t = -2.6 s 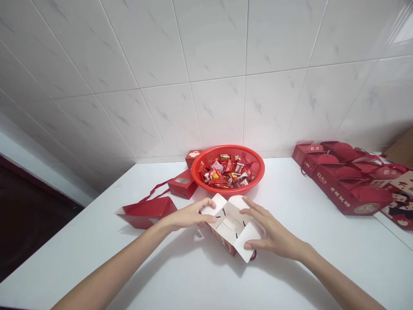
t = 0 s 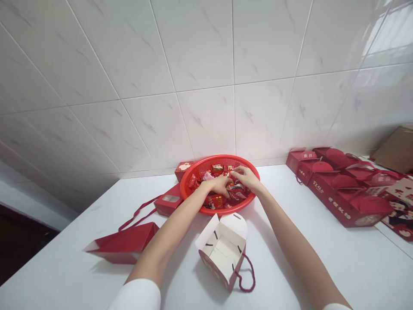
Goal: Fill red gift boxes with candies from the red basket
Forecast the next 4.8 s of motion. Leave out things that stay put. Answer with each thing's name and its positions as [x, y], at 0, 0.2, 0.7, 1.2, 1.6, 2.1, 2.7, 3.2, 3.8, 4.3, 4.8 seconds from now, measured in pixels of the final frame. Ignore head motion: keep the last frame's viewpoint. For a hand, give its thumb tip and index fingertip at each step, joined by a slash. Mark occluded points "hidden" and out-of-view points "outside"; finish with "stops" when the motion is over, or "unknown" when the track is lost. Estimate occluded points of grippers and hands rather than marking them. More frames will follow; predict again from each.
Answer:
red and gold candy packet: hidden hidden [228, 172] [229, 164] [229, 165] [240, 162] [233, 170] [229, 195] stops
left hand: [227, 198]/[233, 190] [224, 190]/[230, 182] [225, 172]/[228, 160] [220, 168]/[224, 160] [229, 174]/[230, 166] [221, 167]/[222, 159] [233, 173]/[231, 174] [221, 184]/[220, 185] [231, 178]/[229, 176] [213, 167]/[218, 164] [209, 183]/[211, 182]
right hand: [230, 172]/[232, 174] [230, 170]/[231, 171] [231, 168]/[231, 168] [235, 166]/[239, 162] [236, 167]/[238, 161] [246, 166]/[248, 157] [237, 168]/[237, 159] [239, 170]/[237, 168] [232, 171]/[233, 169] [237, 166]/[237, 165] [237, 164]/[235, 165]

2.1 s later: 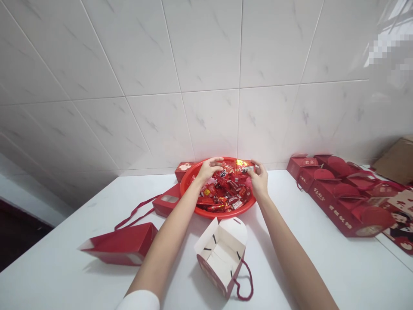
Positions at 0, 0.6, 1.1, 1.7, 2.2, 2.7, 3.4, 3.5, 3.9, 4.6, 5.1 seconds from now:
bunch of pink and red wrapped candies: hidden hidden hidden [236, 177] [241, 172] [241, 174] [233, 171] [234, 170] [239, 169] stops
red and gold candy packet: [243, 165] [236, 173] [232, 200] stops
left hand: [223, 170]/[223, 161] [235, 176]/[232, 177] [222, 187]/[220, 188] [232, 181]/[230, 179] [214, 169]/[219, 166] [209, 185]/[211, 184] [224, 172]/[224, 166] [227, 172]/[228, 166] [216, 175]/[218, 172] [216, 184]/[216, 183] [220, 172]/[217, 171]
right hand: [248, 170]/[249, 161] [239, 171]/[239, 162] [240, 174]/[238, 172] [233, 174]/[234, 172] [239, 170]/[238, 168] [239, 168]/[237, 168] [238, 168]/[235, 167] [238, 168]/[235, 166] [242, 166]/[240, 165] stops

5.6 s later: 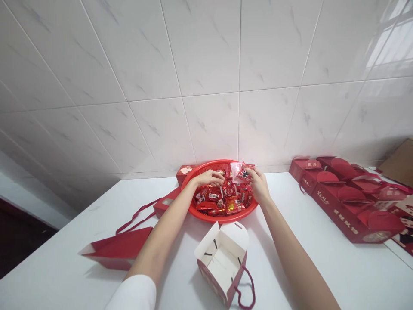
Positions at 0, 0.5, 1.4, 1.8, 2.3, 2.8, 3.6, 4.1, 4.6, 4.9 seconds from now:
left hand: [225, 185]/[225, 183] [223, 185]/[225, 185] [214, 191]/[217, 186] [218, 193]/[220, 190] [221, 179]/[223, 173] [223, 174]/[218, 179] [223, 168]/[222, 179] [220, 185]/[223, 181] [223, 193]/[231, 189] [222, 181]/[225, 177]

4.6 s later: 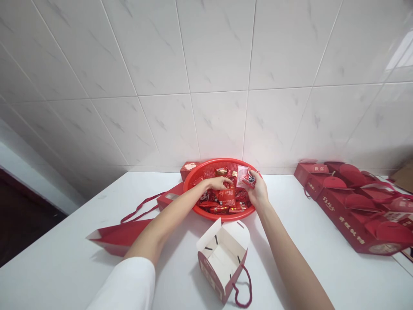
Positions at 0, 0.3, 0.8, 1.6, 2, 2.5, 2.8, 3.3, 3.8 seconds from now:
bunch of pink and red wrapped candies: [246, 177] [246, 177] [246, 178] [242, 179] [242, 179] [241, 179] [237, 182] [237, 180] [239, 179]
left hand: [225, 191]/[233, 188] [226, 179]/[228, 176] [224, 175]/[228, 159] [225, 169]/[224, 173] [225, 171]/[224, 175] [226, 174]/[226, 175] [230, 177]/[231, 176] [231, 173]/[233, 178] [225, 182]/[230, 181]
right hand: [249, 170]/[251, 172] [249, 170]/[251, 172] [249, 171]/[250, 172] [246, 171]/[247, 171] [244, 171]/[246, 173] [242, 174]/[246, 176] [237, 178]/[240, 177] [239, 177]/[241, 176] [240, 175]/[242, 175]

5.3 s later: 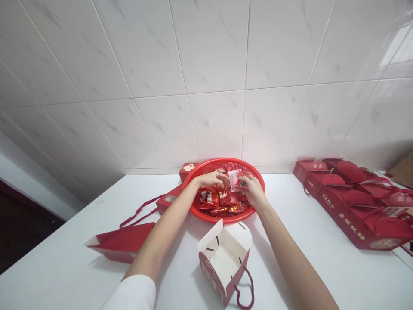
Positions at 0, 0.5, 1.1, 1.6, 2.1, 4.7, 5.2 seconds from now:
bunch of pink and red wrapped candies: [237, 181] [239, 180] [239, 180] [239, 181] [238, 181] [244, 180] [247, 178]
left hand: [222, 188]/[231, 185] [222, 199]/[227, 192] [227, 181]/[229, 175] [229, 176]/[227, 176] [226, 182]/[228, 177] [226, 198]/[236, 189] [224, 183]/[234, 169]
right hand: [238, 176]/[240, 176] [239, 176]/[243, 176] [239, 176]/[242, 175] [236, 176]/[240, 176] [237, 176]/[241, 176] [244, 174]/[246, 175] [245, 172]/[249, 173]

